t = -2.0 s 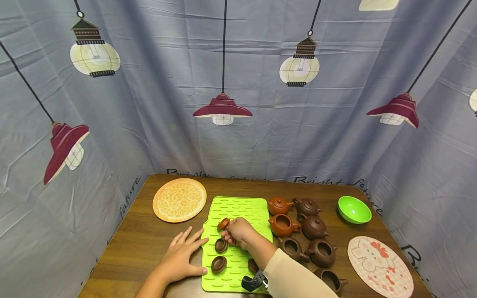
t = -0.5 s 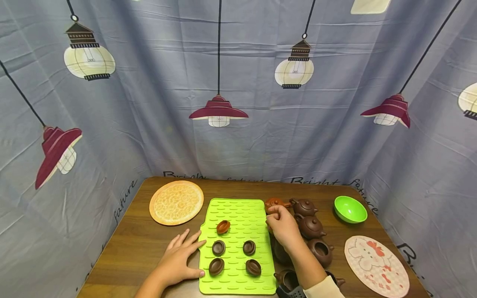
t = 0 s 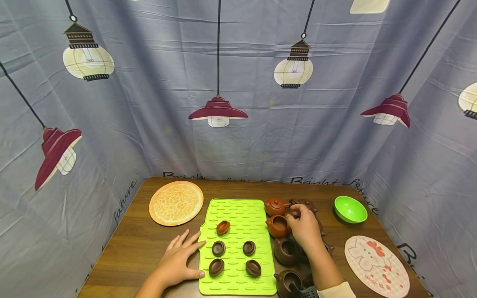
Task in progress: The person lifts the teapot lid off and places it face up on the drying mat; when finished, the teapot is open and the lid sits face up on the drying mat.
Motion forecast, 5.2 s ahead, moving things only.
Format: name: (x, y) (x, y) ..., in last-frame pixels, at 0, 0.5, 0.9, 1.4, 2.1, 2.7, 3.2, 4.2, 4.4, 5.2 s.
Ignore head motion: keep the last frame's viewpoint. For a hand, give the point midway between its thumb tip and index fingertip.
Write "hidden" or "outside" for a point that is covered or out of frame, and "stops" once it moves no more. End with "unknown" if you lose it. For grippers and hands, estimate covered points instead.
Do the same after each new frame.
dark brown clay teapot lid: (308, 218) (305, 212) (309, 218) (312, 222) (311, 219) (294, 215) (281, 213) (255, 217) (251, 219) (247, 226)
right hand: (295, 212) (310, 216) (314, 219) (319, 222) (320, 220) (299, 218) (284, 215) (262, 220) (258, 223) (254, 228)

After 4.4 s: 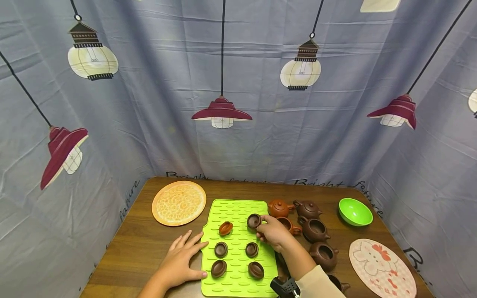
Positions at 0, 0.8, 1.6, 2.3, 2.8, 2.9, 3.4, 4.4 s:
small red-orange clay teapot lid: (279, 205) (279, 205) (279, 204) (279, 204) (279, 204) (279, 204) (279, 200) (268, 197)
right hand: (261, 224) (257, 230) (273, 210) (286, 202) (283, 205) (283, 205) (286, 201) (273, 198)

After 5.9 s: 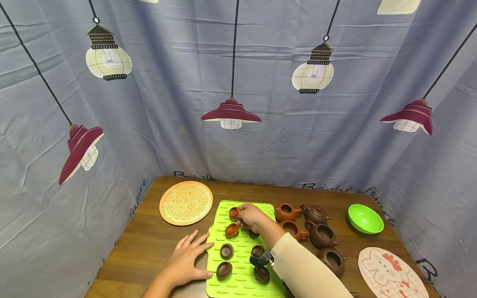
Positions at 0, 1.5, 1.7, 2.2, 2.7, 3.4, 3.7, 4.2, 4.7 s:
small dark brown clay teapot lid: (317, 211) (317, 211) (317, 211) (317, 211) (318, 211) (318, 211) (315, 207) (312, 203) (302, 203)
right hand: (240, 213) (274, 202) (288, 200) (314, 203) (324, 209) (326, 211) (324, 208) (314, 206) (305, 204)

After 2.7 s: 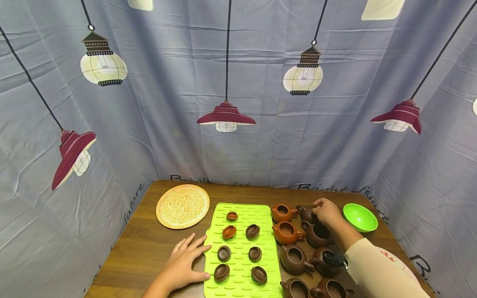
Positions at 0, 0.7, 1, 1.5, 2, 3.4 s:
small dark brown clay teapot lid: (313, 210) (313, 210) (311, 207) (307, 203) (298, 203) (253, 211)
right hand: (320, 209) (321, 211) (319, 208) (309, 206) (300, 204) (259, 213)

